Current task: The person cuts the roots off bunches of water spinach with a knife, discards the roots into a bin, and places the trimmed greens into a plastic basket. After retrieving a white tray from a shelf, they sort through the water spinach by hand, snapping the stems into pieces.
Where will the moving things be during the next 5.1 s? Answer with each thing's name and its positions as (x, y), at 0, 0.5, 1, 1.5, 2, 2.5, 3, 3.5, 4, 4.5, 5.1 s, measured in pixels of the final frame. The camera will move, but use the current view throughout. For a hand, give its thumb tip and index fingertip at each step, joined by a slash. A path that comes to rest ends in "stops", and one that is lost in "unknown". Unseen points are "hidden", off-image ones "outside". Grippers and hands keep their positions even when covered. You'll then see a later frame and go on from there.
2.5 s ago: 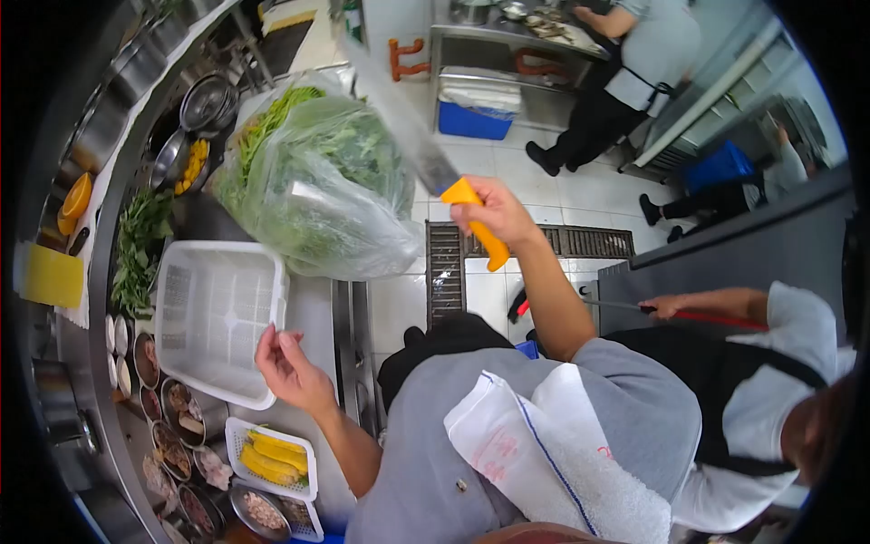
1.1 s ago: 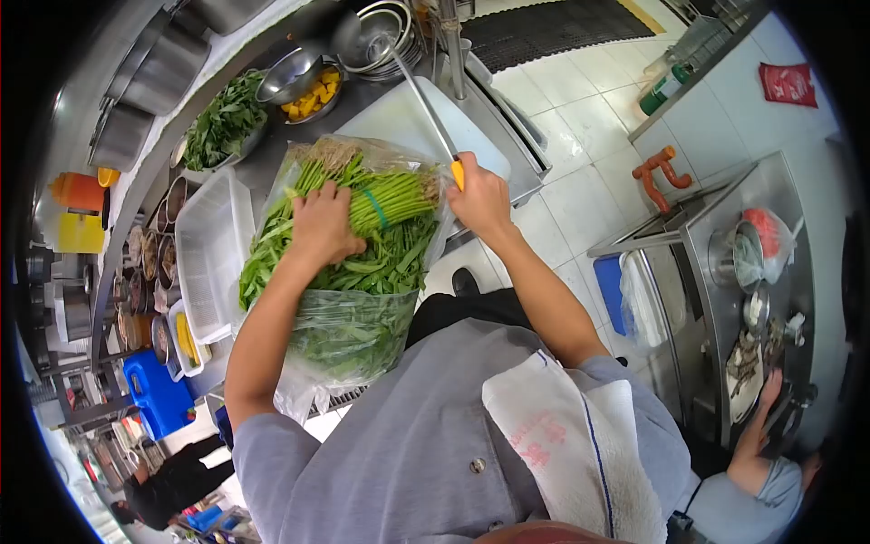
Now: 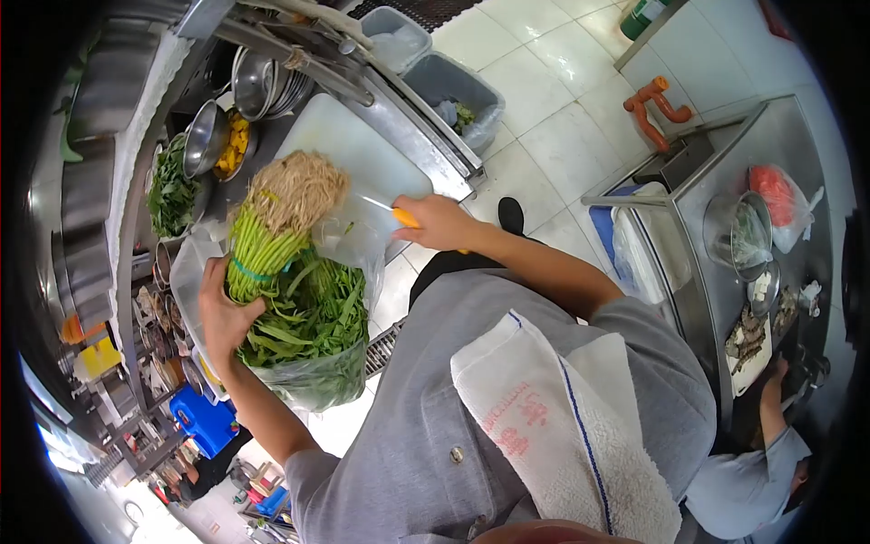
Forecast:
orange-handled kitchen knife: (394, 212) (515, 207) (550, 160) (500, 128) (508, 132) (529, 108) (509, 98) (461, 119) (456, 117) (460, 124) (424, 150)
water spinach bunch with teal band: (261, 272) (206, 261) (341, 108) (403, 99) (402, 99) (396, 106) (395, 124) (383, 132) (376, 140) (382, 141) (363, 167)
left hand: (255, 298)/(236, 256) (208, 279)/(186, 230) (358, 77)/(334, 29) (424, 93)/(397, 64) (420, 91)/(392, 66) (425, 96)/(394, 56) (410, 136)/(361, 90) (395, 136)/(348, 105) (405, 143)/(350, 107) (393, 138)/(362, 121) (376, 166)/(335, 140)
right hand: (396, 236)/(399, 212) (521, 238)/(529, 218) (550, 185)/(553, 184) (483, 113)/(489, 116) (499, 118)/(502, 119) (532, 126)/(528, 117) (529, 121)/(529, 117) (501, 147)/(504, 136) (503, 150)/(505, 137) (504, 154)/(507, 141) (470, 178)/(473, 166)

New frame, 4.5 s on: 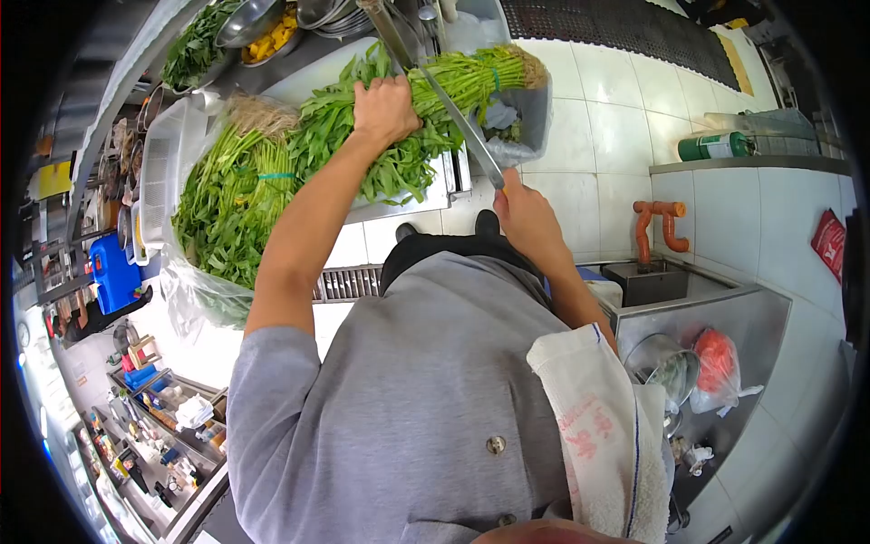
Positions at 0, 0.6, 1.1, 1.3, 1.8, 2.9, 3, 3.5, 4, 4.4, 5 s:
orange-handled kitchen knife: (477, 147) (430, 150) (425, 154) (417, 155) (405, 150) (394, 110) (394, 107) (399, 109) (437, 178) (429, 179) (260, 156)
water spinach bunch with teal band: (401, 116) (371, 128) (363, 129) (360, 134) (363, 133) (367, 132) (363, 130) (353, 137) (351, 138) (349, 137) (186, 151)
cut spinach root ends with teal band: hidden hidden hidden hidden hidden (447, 76) (448, 74) (479, 102) (479, 102) (479, 102) hidden
left hand: (413, 119)/(396, 87) (381, 135)/(361, 90) (388, 136)/(363, 87) (373, 140)/(354, 99) (375, 136)/(356, 97) (365, 127)/(355, 101) (371, 133)/(353, 102) (376, 138)/(351, 99) (372, 141)/(351, 106) (372, 142)/(350, 104) (199, 129)/(171, 97)
right hand: (497, 196)/(508, 187) (454, 200)/(463, 191) (441, 209)/(452, 198) (433, 213)/(444, 203) (420, 217)/(432, 209) (410, 142)/(414, 137) (408, 141)/(413, 136) (405, 142)/(411, 133) (450, 208)/(452, 214) (437, 198)/(438, 203) (265, 165)/(266, 166)

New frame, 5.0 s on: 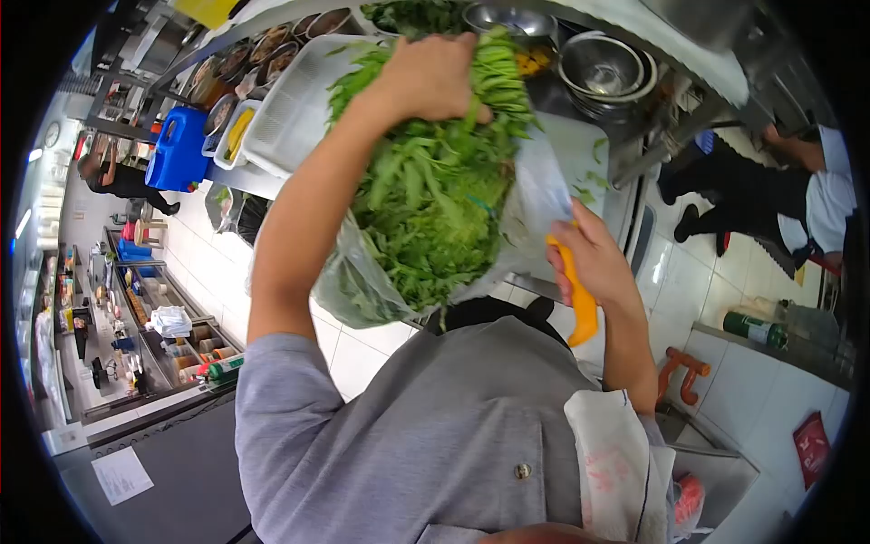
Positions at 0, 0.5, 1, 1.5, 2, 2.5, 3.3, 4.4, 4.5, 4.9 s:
orange-handled kitchen knife: (552, 211) (416, 101) (519, 172) (566, 247) (587, 282) (568, 274) (581, 299) (601, 337) (604, 329) (605, 294)
water spinach bunch with teal band: (432, 116) (310, 75) (336, 81) (338, 74) stops
loose water spinach bunch: hidden hidden hidden (406, 141) (401, 138) (397, 129) (313, 123) (588, 213) (585, 220) (584, 250)
left hand: (480, 114)/(459, 47) (326, 82)/(338, 37) (334, 95)/(354, 55) (407, 171)/(414, 120) (386, 153)/(401, 118) (395, 140)/(407, 112) (319, 147)/(319, 121) (599, 219)/(616, 192) (596, 219)/(613, 190) (591, 259)/(613, 220)
right hand: (558, 225)/(547, 222) (419, 117)/(420, 121) (517, 207)/(519, 213) (563, 278)/(565, 278) (582, 312)/(586, 318) (566, 305)/(571, 311) (574, 327)/(576, 328) (592, 362)/(591, 352) (599, 346)/(604, 326) (616, 260)/(619, 247)

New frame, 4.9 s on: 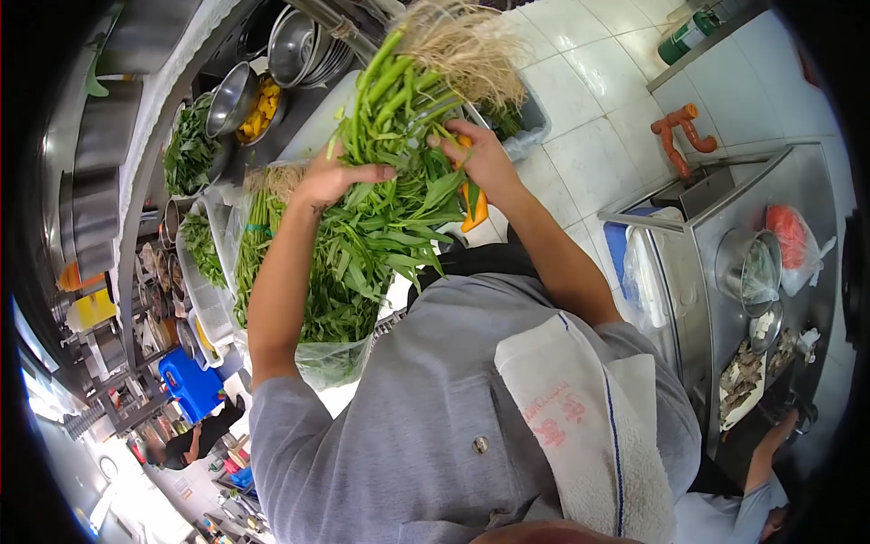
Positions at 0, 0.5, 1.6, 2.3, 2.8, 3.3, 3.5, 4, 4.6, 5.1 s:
orange-handled kitchen knife: (466, 170) (480, 156) (560, 155) (461, 165) (453, 160) (438, 164) (438, 167) (424, 163) (435, 146) (437, 156)
loose water spinach bunch: (394, 170) (404, 184) (388, 151) (377, 172) (375, 170) (373, 185) (374, 183) (378, 182) (357, 196) (340, 204)
loose cut spinach root ends: hidden hidden hidden hidden hidden hidden hidden hidden (410, 99) (432, 90)
left hand: (387, 177)/(383, 127) (405, 186)/(410, 147) (408, 135)/(408, 98) (388, 177)/(369, 134) (398, 154)/(379, 137) (392, 179)/(375, 137) (394, 174)/(374, 149) (394, 174)/(374, 156) (369, 174)/(343, 147) (348, 183)/(328, 161)
right hand: (435, 140)/(431, 127) (467, 113)/(467, 110) (552, 179)/(583, 145) (484, 207)/(486, 188) (479, 200)/(482, 181) (473, 205)/(477, 192) (477, 207)/(481, 193) (455, 195)/(458, 184) (461, 178)/(468, 166) (469, 190)/(476, 180)

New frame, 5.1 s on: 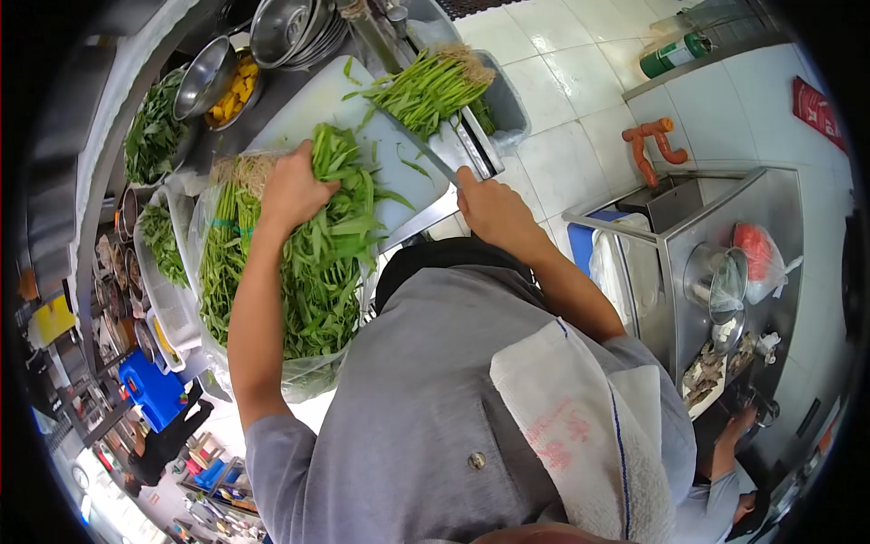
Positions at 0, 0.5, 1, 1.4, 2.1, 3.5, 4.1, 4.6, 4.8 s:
orange-handled kitchen knife: (432, 158) (488, 145) (459, 156) (437, 168) (424, 186) (449, 232) (576, 248) (545, 213) (492, 179)
loose water spinach bunch: (326, 204) (302, 227) (147, 289) (175, 252) (166, 261) stops
thick water spinach bunch with teal band: hidden hidden (310, 243) (310, 243) (308, 245) (301, 255) (387, 123) (370, 137) (368, 144)
loose cut spinach root ends: (435, 87) (490, 114) hidden hidden hidden hidden hidden hidden hidden
left hand: (334, 180)/(312, 154) (301, 204)/(278, 174) (137, 289)/(114, 278) (205, 279)/(193, 255) (307, 237)/(275, 234) (319, 271)/(249, 223) (427, 134)/(445, 70) (347, 164)/(338, 90) (356, 174)/(337, 118)
right hand: (464, 196)/(471, 186) (513, 189)/(517, 178) (490, 199)/(497, 191) (459, 205)/(468, 197) (452, 222)/(461, 214) (481, 255)/(484, 248) (580, 276)/(580, 280) (553, 251)/(558, 252) (514, 229)/(520, 223)

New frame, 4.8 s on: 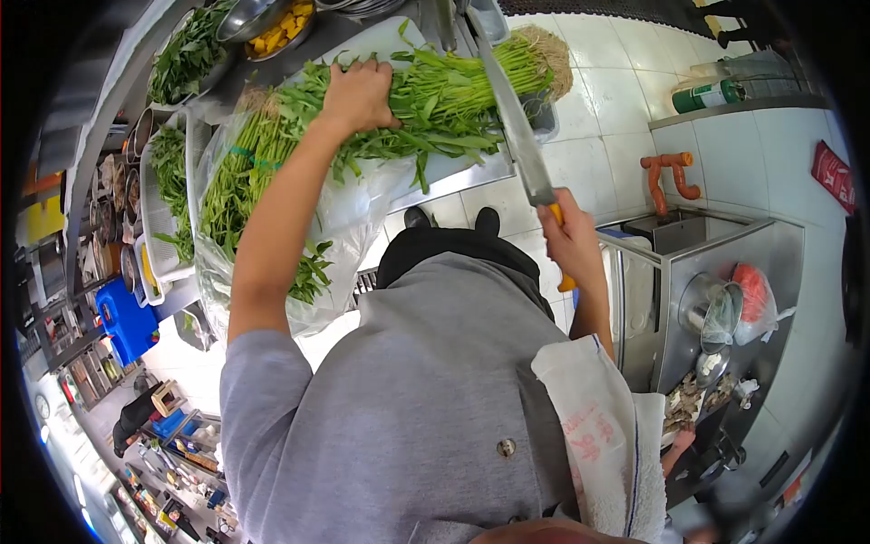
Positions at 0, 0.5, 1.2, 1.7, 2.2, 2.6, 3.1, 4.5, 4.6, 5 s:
orange-handled kitchen knife: (527, 156) (455, 135) (457, 136) (451, 132) (436, 104) (438, 102) (484, 86) (234, 179) (198, 197) (255, 154)
thick water spinach bunch with teal band: (408, 102) (395, 114) (399, 118) (399, 119) (386, 127) (378, 129) (381, 125) (164, 193) (141, 224) (191, 221)
thick cut spinach root ends with teal band: hidden hidden hidden hidden (477, 63) (484, 61) (527, 66) hidden hidden hidden
left hand: (392, 126)/(386, 69) (396, 115)/(379, 58) (392, 128)/(383, 85) (389, 120)/(383, 95) (395, 127)/(386, 95) (390, 127)/(384, 91) (388, 129)/(381, 93) (172, 203)/(127, 176) (149, 235)/(112, 211) (199, 254)/(193, 212)
right hand: (540, 209)/(545, 205) (473, 180)/(484, 172) (482, 190)/(492, 183) (477, 182)/(488, 174) (448, 131)/(453, 122) (449, 134)/(460, 125) (503, 128)/(509, 120) (250, 182)/(262, 185) (211, 198)/(222, 201) (266, 165)/(271, 169)

